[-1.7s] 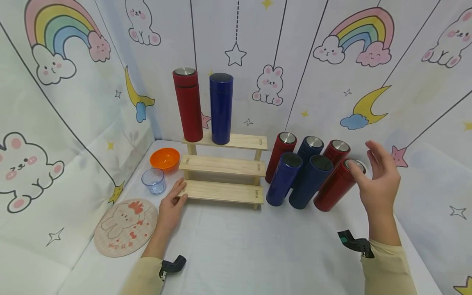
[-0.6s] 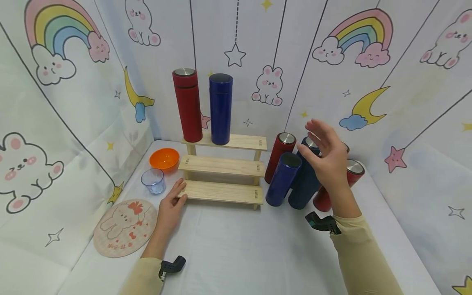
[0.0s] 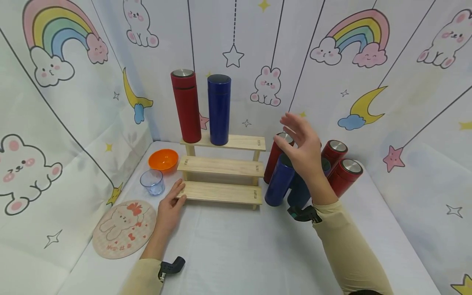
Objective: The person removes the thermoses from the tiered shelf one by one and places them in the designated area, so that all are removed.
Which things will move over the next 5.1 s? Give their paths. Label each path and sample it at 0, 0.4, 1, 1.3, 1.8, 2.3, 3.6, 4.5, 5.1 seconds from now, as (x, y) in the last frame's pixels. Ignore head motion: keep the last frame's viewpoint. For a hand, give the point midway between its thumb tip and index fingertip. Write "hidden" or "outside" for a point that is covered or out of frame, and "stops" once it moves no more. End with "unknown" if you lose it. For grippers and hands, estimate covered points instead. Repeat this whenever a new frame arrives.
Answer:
blue thermos with dark lid: (219, 110) (219, 110) (219, 110) (219, 110) (219, 110) (219, 110) (218, 110) (223, 116) (235, 128)
right hand: (282, 125) (270, 122) (255, 114) (246, 110) (235, 107) (226, 107) (222, 110) (227, 117) (238, 130)

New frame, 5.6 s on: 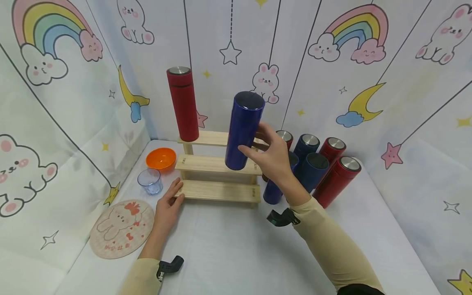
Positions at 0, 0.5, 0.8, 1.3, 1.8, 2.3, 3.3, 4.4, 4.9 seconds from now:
blue thermos with dark lid: (243, 131) (253, 140) (261, 149) (272, 162) (280, 174) (282, 190) (282, 199) (278, 204) (278, 204)
right hand: (246, 135) (257, 144) (266, 153) (277, 166) (284, 179) (288, 194) (288, 202) (304, 183) (300, 147)

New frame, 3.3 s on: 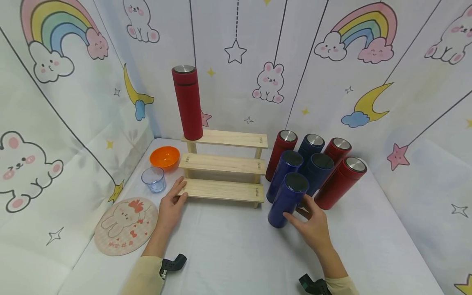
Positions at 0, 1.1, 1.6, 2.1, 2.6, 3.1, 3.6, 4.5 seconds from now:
right hand: (292, 203) (308, 184) (305, 148) (271, 113) (244, 97) (225, 106) (212, 106) (194, 101)

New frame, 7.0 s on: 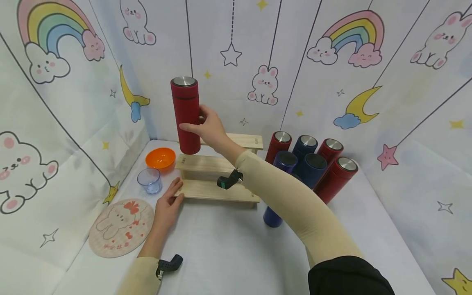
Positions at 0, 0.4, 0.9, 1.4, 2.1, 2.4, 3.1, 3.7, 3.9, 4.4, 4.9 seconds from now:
red thermos with steel lid: (187, 116) (190, 132) (199, 149) (216, 164) (240, 182) (247, 190) (263, 212) (275, 221) (280, 223) (299, 224) (314, 213)
right hand: (184, 116) (186, 120) (196, 137) (214, 153) (241, 173) (248, 182) (265, 206) (280, 215) (285, 217) (307, 218) (321, 207)

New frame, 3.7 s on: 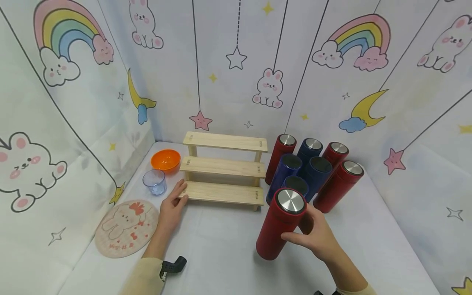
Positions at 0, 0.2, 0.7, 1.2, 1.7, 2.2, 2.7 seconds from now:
red thermos with steel lid: (280, 224) (284, 226) (304, 227) (319, 216) (321, 206) (318, 205) (315, 206)
right hand: (284, 218) (290, 220) (311, 221) (326, 210) (330, 200) (325, 199) (322, 199)

